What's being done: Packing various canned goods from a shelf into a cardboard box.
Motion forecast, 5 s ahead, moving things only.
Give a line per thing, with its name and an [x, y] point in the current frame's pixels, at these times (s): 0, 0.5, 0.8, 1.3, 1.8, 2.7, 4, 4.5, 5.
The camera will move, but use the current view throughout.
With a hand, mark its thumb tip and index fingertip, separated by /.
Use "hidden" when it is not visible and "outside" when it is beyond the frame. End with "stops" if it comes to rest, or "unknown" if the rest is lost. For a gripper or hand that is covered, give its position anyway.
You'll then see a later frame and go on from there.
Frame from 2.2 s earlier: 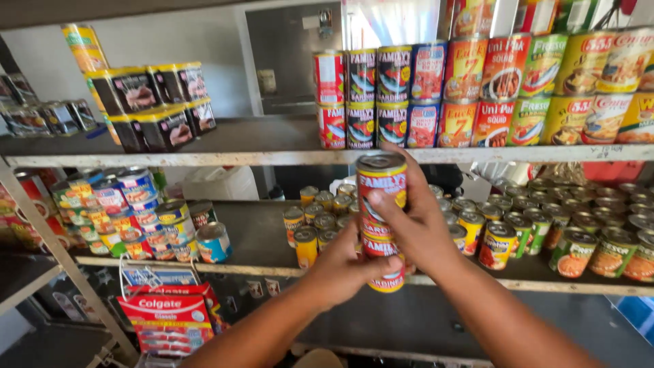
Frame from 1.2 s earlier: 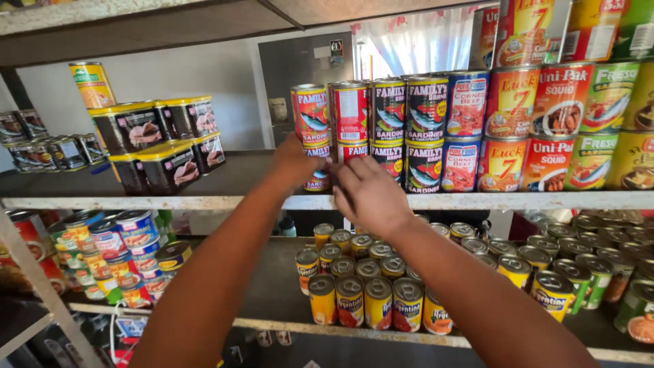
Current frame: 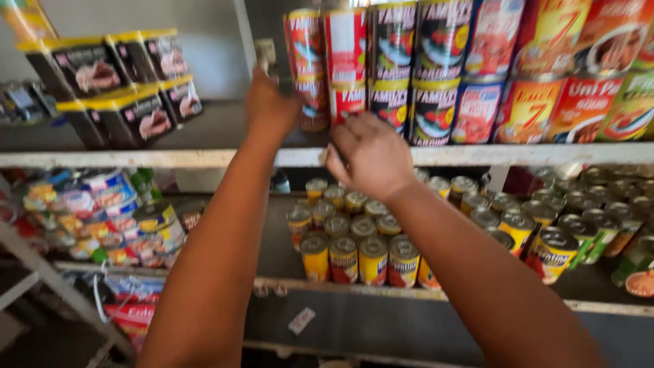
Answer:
orange-red Family's sardine can: hidden hidden hidden hidden hidden outside [497, 303] [428, 170] [349, 93]
red Family's sardine can: hidden outside outside outside outside outside outside outside [331, 206]
left hand: [304, 94]/[273, 64] [399, 268]/[398, 257] outside/[448, 363] outside outside outside outside/[405, 284] [456, 321]/[412, 207] [374, 192]/[326, 126]
right hand: [331, 149]/[340, 141] [402, 273]/[405, 259] outside outside outside outside [493, 320]/[464, 281] [399, 204]/[394, 177] [324, 120]/[332, 86]

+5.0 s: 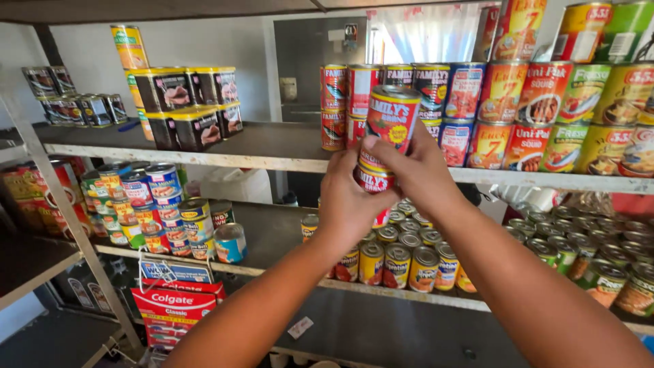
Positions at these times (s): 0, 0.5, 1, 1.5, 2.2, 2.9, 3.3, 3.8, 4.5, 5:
orange-red Family's sardine can: [389, 127] [332, 73] [334, 87] stops
red Family's sardine can: [375, 192] [327, 128] [334, 132] [339, 134] [345, 143] stops
black Family's sardine can: outside outside outside outside outside outside outside outside outside [372, 297]
left hand: [398, 192]/[370, 146] [337, 119]/[323, 90] [349, 132]/[327, 110] [350, 126]/[338, 108] [334, 128]/[316, 106] outside outside outside outside [397, 325]/[373, 282]
right hand: [374, 141]/[378, 122] [334, 117]/[364, 75] [344, 155]/[347, 149] [345, 156]/[349, 154] [375, 158]/[373, 152] outside outside outside outside [389, 330]/[388, 299]

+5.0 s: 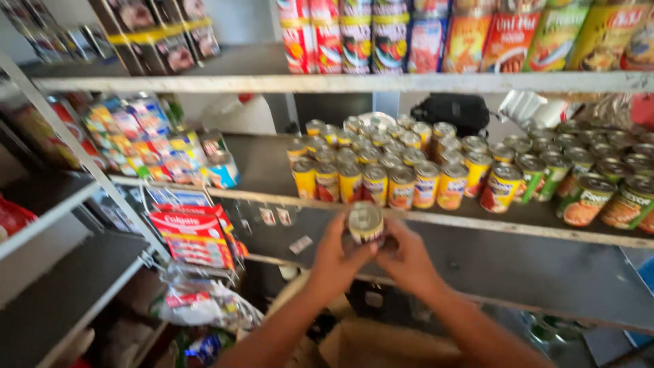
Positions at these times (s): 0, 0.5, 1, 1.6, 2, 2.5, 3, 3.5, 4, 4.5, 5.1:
black Family's sardine can: [365, 225] [307, 40] [315, 43] outside outside outside outside hidden hidden hidden hidden
yellow-orange Argentina can: [402, 188] [402, 188] [402, 188] [402, 188] [402, 188] [402, 188] [402, 188] [402, 188] [402, 188] [429, 201] [421, 198]
left hand: [373, 246]/[352, 206] [327, 57]/[310, 15] [333, 49]/[314, 26] outside outside outside outside [415, 143]/[422, 122] [413, 206]/[414, 194] [427, 217]/[421, 200] [424, 209]/[408, 198]
right hand: [371, 252]/[372, 225] [328, 87]/[341, 36] [335, 88]/[343, 67] [365, 44]/[375, 17] [398, 38]/outside [398, 50]/outside [408, 52]/outside [425, 142]/[433, 115] [442, 222]/[447, 195] [434, 239]/[436, 211] [433, 253]/[434, 219]

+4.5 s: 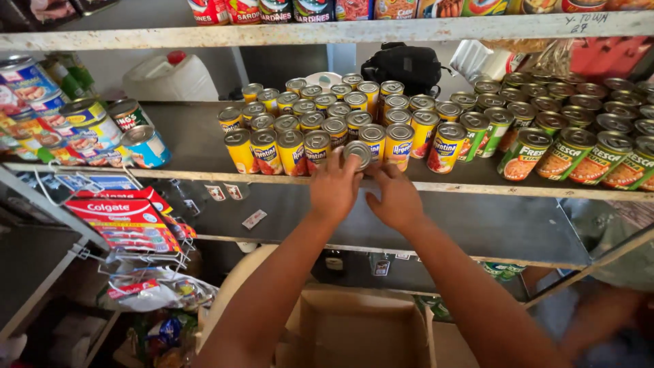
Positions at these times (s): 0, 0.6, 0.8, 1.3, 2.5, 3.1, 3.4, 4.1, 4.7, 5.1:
yellow-orange Argentina can: [356, 160] [347, 158] [347, 165] [363, 255] [364, 331] [363, 332] hidden hidden hidden [348, 340]
left hand: [361, 175]/[354, 159] [357, 168]/[340, 158] [358, 175]/[340, 171] [368, 270]/[351, 249] [357, 340]/[357, 326] [358, 333]/[359, 326] [358, 299]/[363, 291] [370, 159]/[367, 134] [372, 154]/[363, 135] [370, 158]/[359, 146]
right hand: [368, 196]/[370, 169] [370, 210]/[369, 176] [368, 213]/[375, 180] [361, 279]/[374, 242] [367, 341]/[369, 322] [363, 330]/[365, 319] [361, 295]/[362, 287] [387, 158]/[390, 131] [373, 154]/[374, 125] [376, 162]/[379, 142]

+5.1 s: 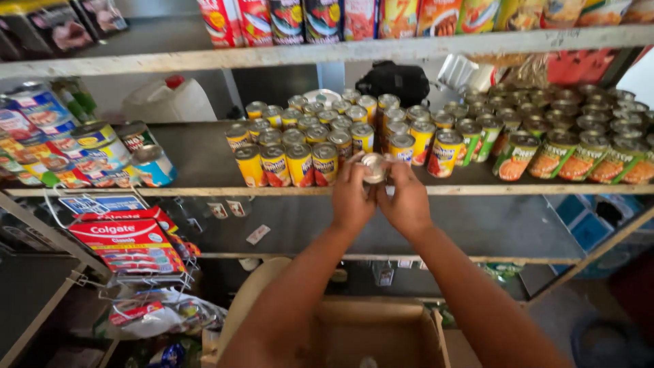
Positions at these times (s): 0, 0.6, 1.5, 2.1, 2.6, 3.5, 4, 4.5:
yellow-orange Argentina can: [368, 362] [368, 362] [360, 356] [346, 343] [338, 326] [339, 328] [327, 344] [327, 344]
yellow-orange Argentina can: [373, 170] [378, 243] [383, 349] [371, 347] [353, 327] [349, 348] [339, 347] [322, 363]
left hand: [377, 181]/[367, 171] [382, 263]/[365, 236] outside/[366, 353] [353, 351]/[344, 333] [346, 334]/[330, 312] [339, 328]/[339, 322] [330, 342]/[332, 331] [345, 346]/[343, 344]
right hand: [382, 185]/[384, 167] [389, 266]/[375, 222] [385, 367]/[386, 341] [372, 360]/[377, 338] [355, 341]/[363, 314] [343, 360]/[358, 332] [342, 344]/[339, 341] [344, 332]/[345, 332]

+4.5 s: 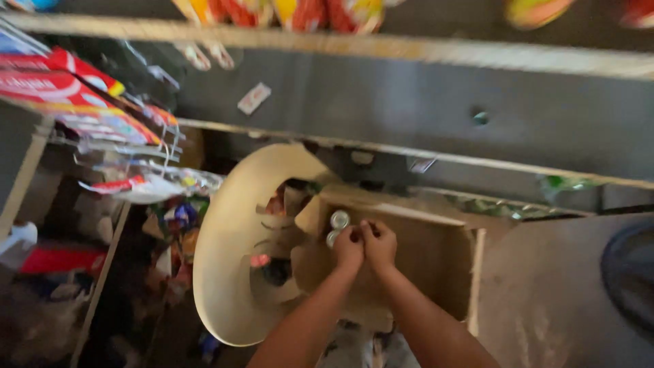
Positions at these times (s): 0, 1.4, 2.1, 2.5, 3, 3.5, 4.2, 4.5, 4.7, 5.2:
yellow and red Argentina can: hidden outside [460, 56] [451, 210] [395, 263] [360, 265] [343, 257] [339, 261] [337, 266] hidden
left hand: [362, 232]/[360, 229] [371, 34]/outside [424, 103]/[413, 31] [429, 222]/[419, 174] [381, 270]/[384, 245] [357, 283]/[355, 254] [348, 266]/[339, 246] [340, 260]/[332, 254] [334, 269]/[333, 262] [338, 268]/[337, 262]
right hand: [364, 221]/[365, 221] [376, 34]/outside [418, 92]/outside [418, 219]/[457, 171] [390, 273]/[402, 243] [360, 266]/[362, 252] [343, 259]/[345, 250] [347, 262]/[346, 254] [350, 278]/[345, 263] [342, 272]/[336, 267]

